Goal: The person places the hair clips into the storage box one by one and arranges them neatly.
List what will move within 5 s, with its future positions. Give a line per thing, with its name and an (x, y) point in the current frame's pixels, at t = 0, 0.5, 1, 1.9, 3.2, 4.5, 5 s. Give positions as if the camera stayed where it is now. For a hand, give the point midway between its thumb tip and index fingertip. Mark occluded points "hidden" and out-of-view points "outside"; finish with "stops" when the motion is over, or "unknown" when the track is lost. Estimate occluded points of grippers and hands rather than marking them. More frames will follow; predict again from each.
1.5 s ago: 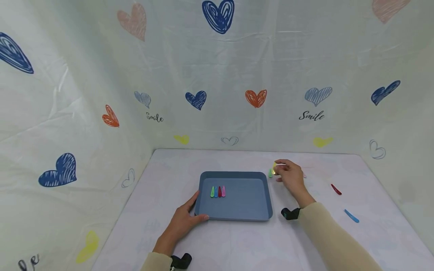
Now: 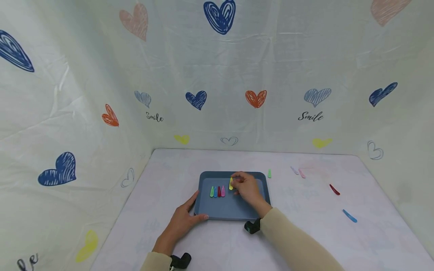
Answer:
yellow hair clip: (231, 184) (228, 187) (228, 189) stops
right hand: (229, 182) (226, 185) (226, 187) (225, 189) (225, 189) (269, 161) (274, 163)

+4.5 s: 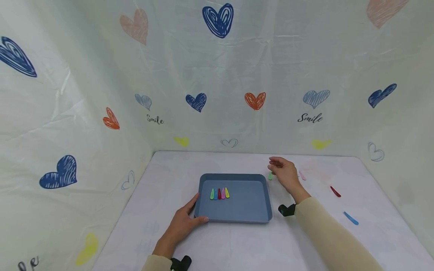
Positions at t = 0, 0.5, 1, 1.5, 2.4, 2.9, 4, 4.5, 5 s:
light green hair clip: (270, 176) (270, 176) (270, 176) (269, 174) (270, 173) (272, 171) (239, 180) (232, 189) (230, 192)
right hand: (269, 163) (274, 165) (272, 168) (269, 172) (271, 172) (273, 168) (238, 178) (231, 186) (227, 188)

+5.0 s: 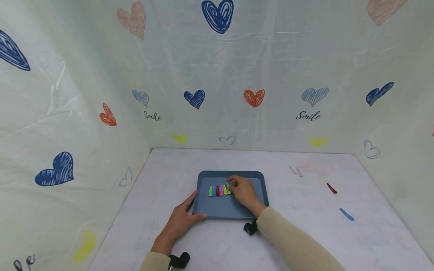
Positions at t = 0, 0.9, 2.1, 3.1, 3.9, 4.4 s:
right hand: (225, 186) (227, 187) (232, 181) (335, 187) (355, 210) (356, 209)

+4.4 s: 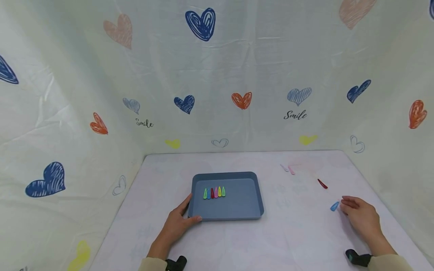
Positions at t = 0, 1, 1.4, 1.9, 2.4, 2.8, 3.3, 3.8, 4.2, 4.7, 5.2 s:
blue hair clip: (335, 206) (330, 203) (315, 191) (285, 178) (256, 171) (238, 177) (229, 188) (228, 190) stops
right hand: (345, 202) (335, 202) (318, 190) (286, 177) (256, 170) (237, 176) (227, 184) stops

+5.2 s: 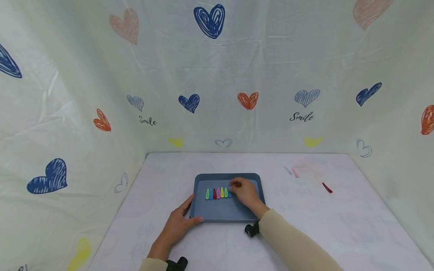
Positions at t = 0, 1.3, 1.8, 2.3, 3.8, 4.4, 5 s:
dark red hair clip: (328, 188) (328, 188) (327, 187) (326, 186) (299, 173) (272, 171) (250, 176)
right hand: (228, 187) (334, 179) (333, 183) (328, 185) (300, 171) (273, 169) (249, 175)

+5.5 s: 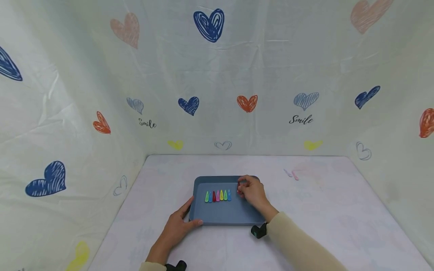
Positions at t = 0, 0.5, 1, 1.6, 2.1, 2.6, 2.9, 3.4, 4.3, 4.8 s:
dark red hair clip: (239, 188) (234, 192) (233, 194) stops
right hand: (237, 186) (232, 190) (231, 193) (231, 194) (232, 190) (239, 182) (264, 168) (294, 166) (296, 174) (300, 175)

